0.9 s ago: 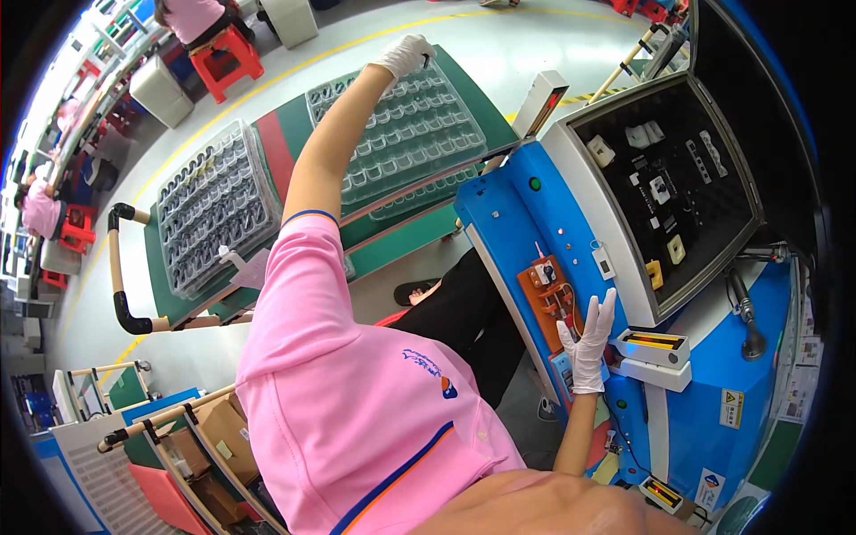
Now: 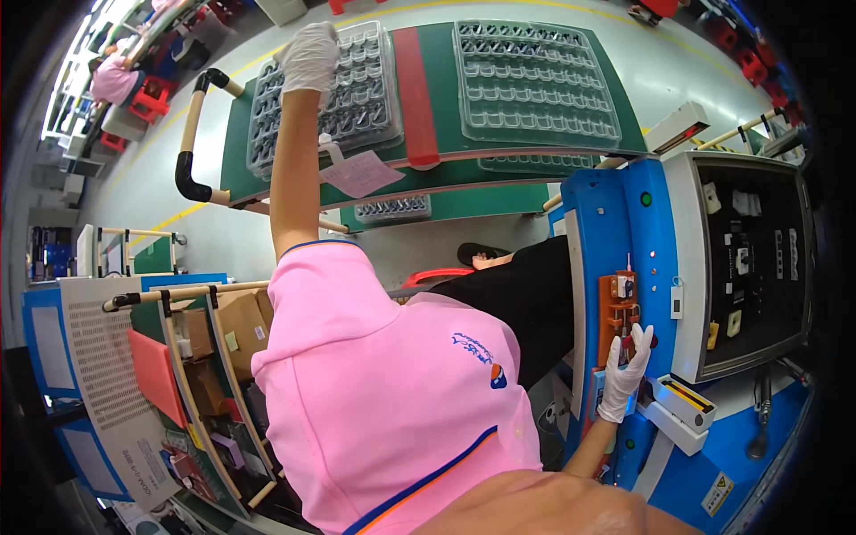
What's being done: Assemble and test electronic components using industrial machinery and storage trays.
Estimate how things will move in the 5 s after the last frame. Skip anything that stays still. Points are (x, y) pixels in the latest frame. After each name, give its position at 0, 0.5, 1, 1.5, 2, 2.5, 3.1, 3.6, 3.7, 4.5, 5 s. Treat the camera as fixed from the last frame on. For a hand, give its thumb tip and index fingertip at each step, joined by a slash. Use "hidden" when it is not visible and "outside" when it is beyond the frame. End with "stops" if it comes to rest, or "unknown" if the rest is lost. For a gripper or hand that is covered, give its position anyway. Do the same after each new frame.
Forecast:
small black earbud: (625, 285) (625, 285) (631, 335) (633, 382) (631, 318) hidden hidden hidden hidden hidden hidden
left hand: (332, 38)/(335, 34) (302, 67)/(294, 55) (580, 209)/(584, 202) (620, 289)/(631, 286) (626, 290)/(635, 285) (748, 261)/(761, 261) (752, 252)/(762, 253) (753, 254)/(763, 248) (759, 262)/(766, 258) (757, 247)/(762, 241) (757, 250)/(762, 243)
right hand: (616, 340)/(646, 324) (639, 346)/(646, 332) (621, 284)/(630, 270) (626, 383)/(644, 382) (628, 319)/(645, 311) (749, 261)/(751, 269) (738, 263)/(744, 263) (740, 260)/(745, 258) (750, 270)/(750, 270) (739, 258)/(743, 253) (738, 258)/(741, 254)

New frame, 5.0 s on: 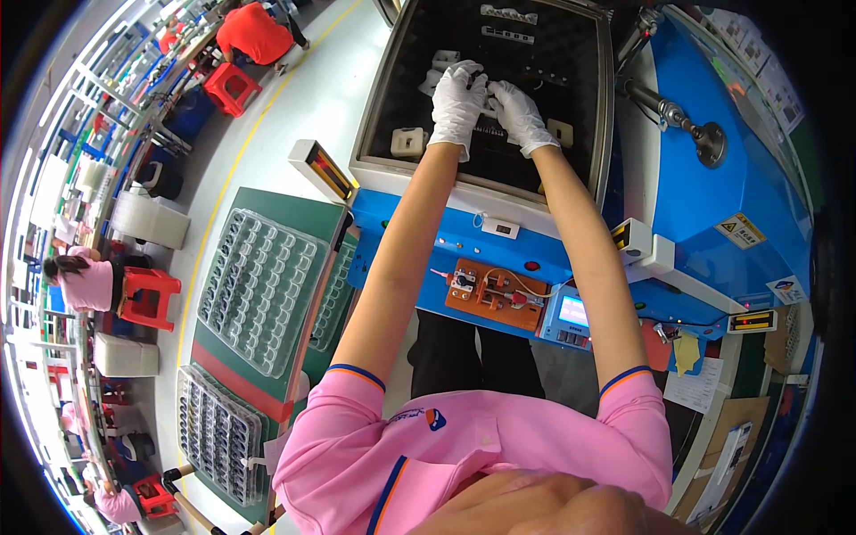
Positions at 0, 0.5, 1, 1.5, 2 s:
left hand: (483, 76)/(477, 65) (468, 88)/(464, 74) (443, 223)/(443, 218) (421, 226)/(422, 216) (424, 278)/(423, 262)
right hand: (490, 100)/(488, 94) (519, 108)/(502, 76) (528, 259)/(535, 256) (504, 280)/(496, 270) (522, 297)/(517, 293)

